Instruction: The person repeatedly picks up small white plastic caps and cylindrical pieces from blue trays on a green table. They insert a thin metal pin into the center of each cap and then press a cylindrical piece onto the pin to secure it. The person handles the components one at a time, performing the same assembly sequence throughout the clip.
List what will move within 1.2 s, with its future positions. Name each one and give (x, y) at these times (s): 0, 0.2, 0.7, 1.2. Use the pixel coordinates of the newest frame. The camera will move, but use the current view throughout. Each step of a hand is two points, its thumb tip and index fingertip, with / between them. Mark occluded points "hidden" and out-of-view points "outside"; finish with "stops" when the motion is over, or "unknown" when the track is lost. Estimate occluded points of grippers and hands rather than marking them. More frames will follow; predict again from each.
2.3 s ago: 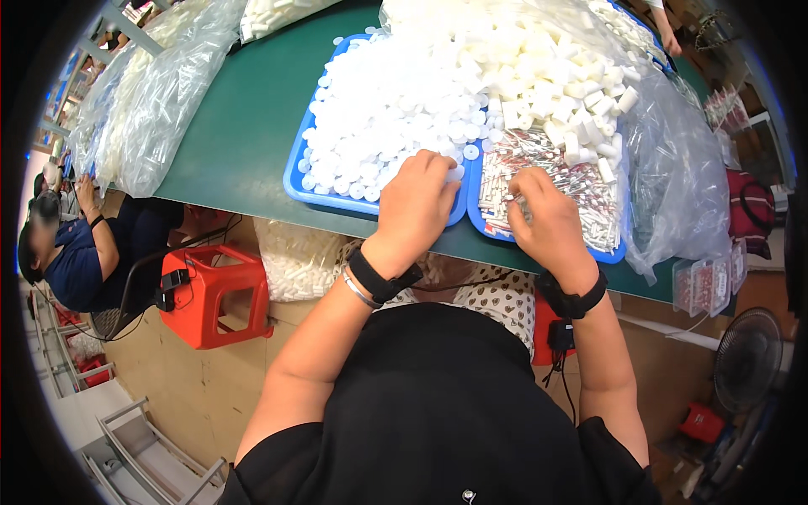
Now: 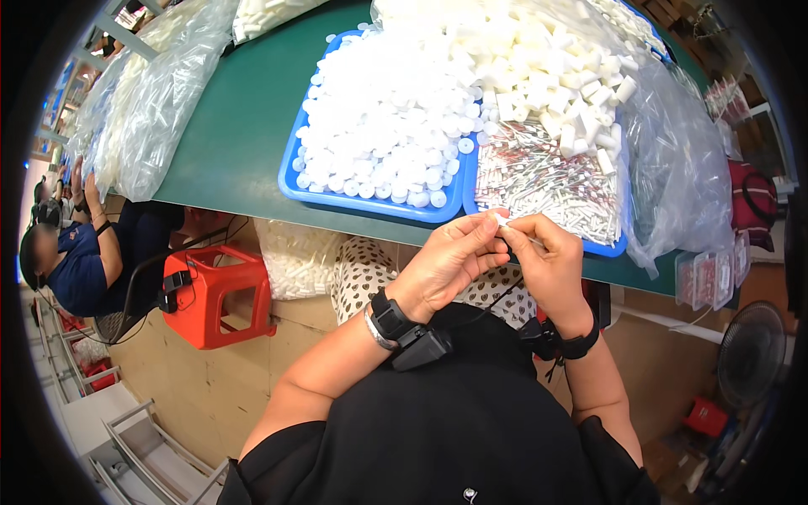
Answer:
small white plastic cap: (500, 218) (504, 221) (500, 224) (482, 195)
thin pin with white sleeve: (504, 227) (508, 229) (513, 251) (509, 215)
left hand: (488, 218)/(506, 215) (495, 220)/(509, 216) (488, 213)/(506, 213) (469, 189)/(487, 184)
right hand: (511, 234)/(515, 233) (513, 234)/(516, 232) (558, 198)/(567, 197) (545, 237)/(551, 233)

